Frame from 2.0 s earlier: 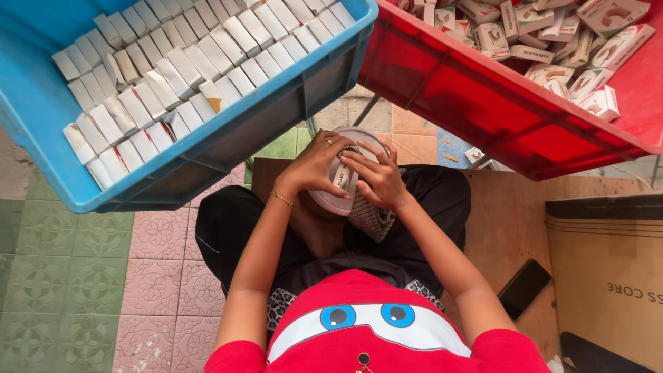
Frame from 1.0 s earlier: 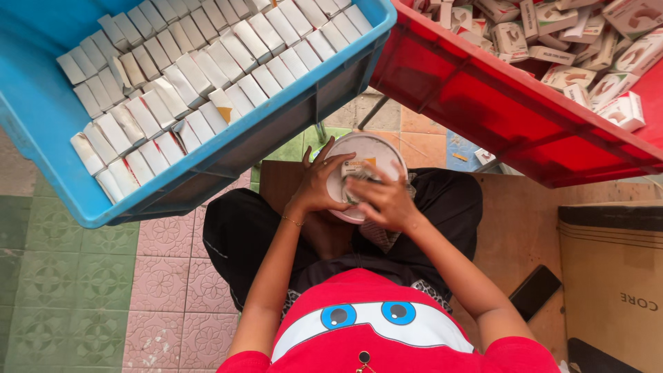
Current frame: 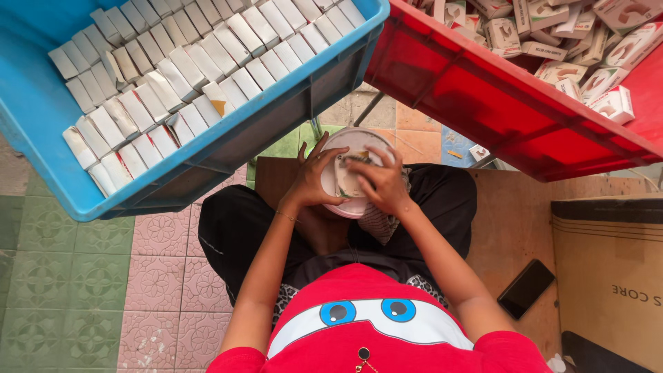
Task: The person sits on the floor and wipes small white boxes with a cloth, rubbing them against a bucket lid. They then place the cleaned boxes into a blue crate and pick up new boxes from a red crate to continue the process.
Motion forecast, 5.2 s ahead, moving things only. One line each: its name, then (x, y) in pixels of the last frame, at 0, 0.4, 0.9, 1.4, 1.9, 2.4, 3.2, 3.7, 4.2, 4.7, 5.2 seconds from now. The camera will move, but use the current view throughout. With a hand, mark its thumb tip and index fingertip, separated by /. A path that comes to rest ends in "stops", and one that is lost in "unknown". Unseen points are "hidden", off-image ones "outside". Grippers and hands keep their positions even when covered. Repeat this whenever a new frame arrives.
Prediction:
small white box with orange patch: (351, 173) (352, 174) (354, 171) (356, 172) (354, 178) (354, 183) (354, 173) (352, 173) (358, 174) (367, 169) (362, 173)
grey checked cloth: (381, 216) (383, 219) (387, 220) (388, 222) (385, 221) (388, 229) (387, 216) (393, 200) (387, 216) (394, 204) (385, 219)
left hand: (346, 205)/(346, 152) (346, 204)/(348, 150) (347, 203)/(350, 150) (346, 206)/(350, 150) (349, 205)/(348, 152) (343, 212)/(350, 158) (348, 205)/(347, 152) (344, 204)/(346, 152) (363, 210)/(357, 147) (363, 205)/(373, 147) (365, 204)/(365, 148)
right hand: (358, 178)/(348, 169) (364, 173)/(354, 169) (356, 187)/(350, 175) (354, 200)/(347, 188) (362, 171)/(354, 163) (371, 209)/(361, 177) (356, 199)/(357, 156) (348, 197)/(353, 162) (384, 183)/(393, 173) (376, 208)/(364, 201) (374, 192)/(361, 173)

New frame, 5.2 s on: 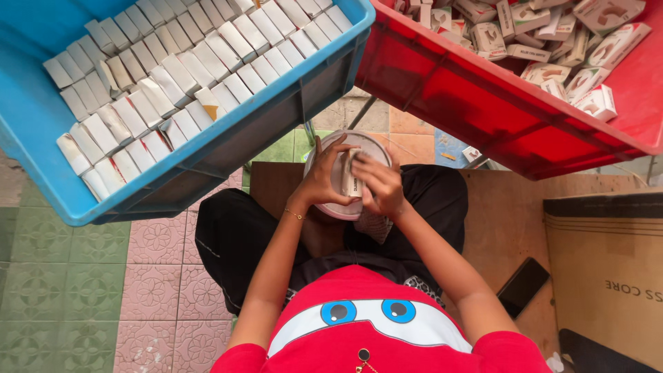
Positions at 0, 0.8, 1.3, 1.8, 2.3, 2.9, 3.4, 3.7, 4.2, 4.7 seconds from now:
small white box with orange patch: (352, 173) (353, 169) (353, 179) (357, 172) (336, 175) (341, 166) (337, 174) (336, 175) (342, 168) (342, 174)
grey checked cloth: (375, 218) (377, 228) (376, 231) (387, 215) (392, 200) (382, 192) (388, 191) (388, 193) (384, 195) (381, 211)
left hand: (356, 203)/(354, 149) (356, 211)/(355, 155) (358, 204)/(355, 152) (365, 203)/(352, 144) (339, 204)/(326, 152) stops
right hand: (363, 191)/(351, 172) (358, 222)/(340, 196) (359, 203)/(350, 163) (373, 198)/(358, 170) (340, 197)/(336, 170) (326, 212)/(320, 186) (340, 179)/(335, 160) (342, 179)/(336, 160) (336, 216)/(328, 199) (359, 204)/(350, 196)

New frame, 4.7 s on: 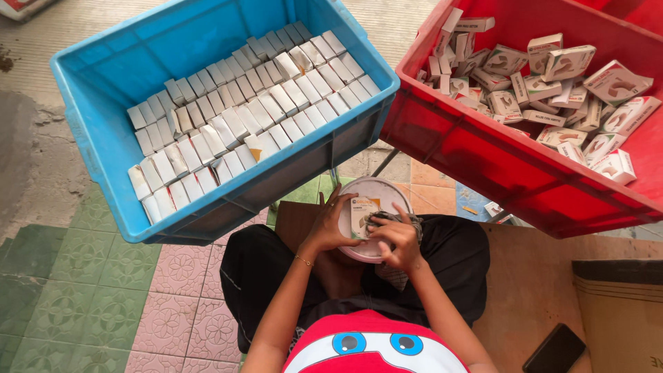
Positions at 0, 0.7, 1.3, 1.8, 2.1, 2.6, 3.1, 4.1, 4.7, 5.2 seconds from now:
small white box with orange patch: (365, 218) (362, 216) (367, 216) (329, 176) (264, 65) (262, 56) (271, 60) hidden hidden hidden
grey checked cloth: (400, 253) (407, 241) (412, 237) (401, 234) stops
left hand: (360, 246)/(356, 197) (357, 243)/(354, 196) (372, 231)/(349, 200) (324, 204)/(304, 168) (273, 82)/(237, 46) (212, 3)/(233, 22) (248, 6)/(261, 35) (277, 24)/(265, 60) (278, 22)/(264, 43) (319, 47)/(314, 20)
right hand: (379, 246)/(371, 239) (367, 224)/(364, 202) (376, 221)/(384, 202) (361, 196)/(355, 170) (318, 82)/(304, 47) (289, 29)/(276, 48) (275, 39)/(275, 50) (278, 66)/(286, 74) (271, 52)/(270, 40) (307, 63)/(307, 25)

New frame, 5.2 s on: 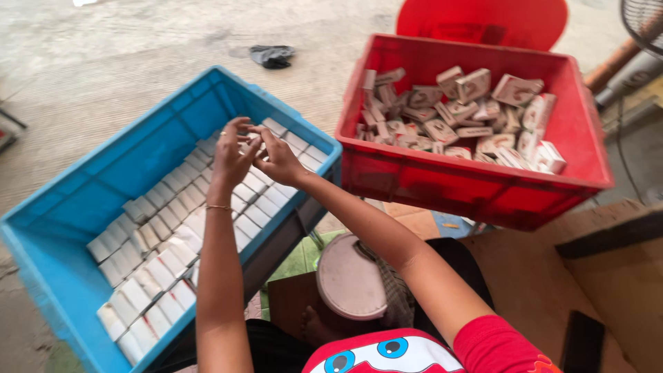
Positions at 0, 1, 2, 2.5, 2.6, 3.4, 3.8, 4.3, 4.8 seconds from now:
small white box with red Golden label: (517, 90) (517, 90) (520, 85) (504, 61) (493, 57) (404, 190) (348, 255) (350, 260) (353, 261)
left hand: (260, 140)/(249, 120) (454, 129)/(447, 124) (520, 100)/(501, 77) (514, 66)/(515, 37) (503, 64)/(506, 30) (388, 186)/(391, 162) (335, 242)/(335, 236) (367, 292)/(333, 243) (361, 282)/(338, 242)
right hand: (253, 155)/(244, 125) (494, 126)/(498, 122) (533, 82)/(547, 84) (516, 65)/(512, 66) (519, 64)/(510, 63) (444, 205)/(418, 195) (382, 271)/(366, 268) (368, 257)/(363, 250) (348, 271)/(340, 258)

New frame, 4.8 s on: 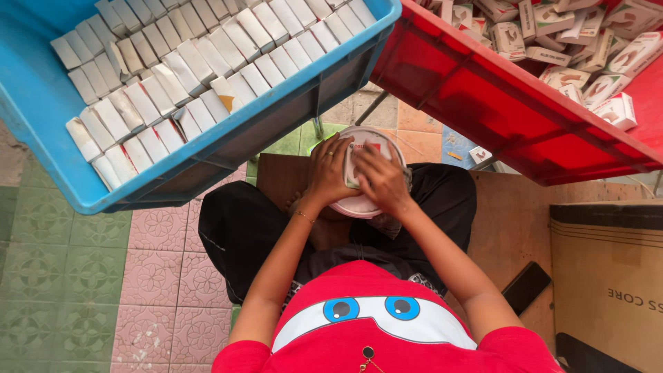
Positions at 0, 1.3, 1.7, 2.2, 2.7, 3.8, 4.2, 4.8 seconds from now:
grey checked cloth: (390, 207) (389, 215) (392, 210) (388, 212) (394, 200) (393, 191) (395, 197) (398, 191)
right hand: (357, 174)/(351, 157) (380, 179)/(377, 161) (370, 208)/(363, 185) (366, 179)/(370, 153) (357, 189)/(357, 167) (355, 211)/(352, 184) (355, 201)/(351, 175) (344, 206)/(349, 174)

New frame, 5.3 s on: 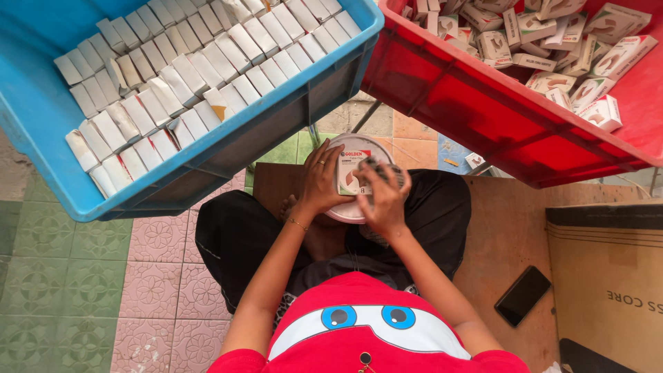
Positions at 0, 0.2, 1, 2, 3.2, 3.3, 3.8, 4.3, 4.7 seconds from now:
grey checked cloth: (383, 186) (381, 193) (385, 200) (376, 215) (377, 217) (375, 215) (381, 215) stops
right hand: (358, 194)/(362, 171) (357, 197)/(356, 177) (338, 201)/(335, 181) (344, 204)/(338, 195) (369, 187)/(368, 176) (356, 210)/(356, 200) (377, 184)/(373, 181) (365, 184)/(358, 185) (364, 200)/(360, 198)

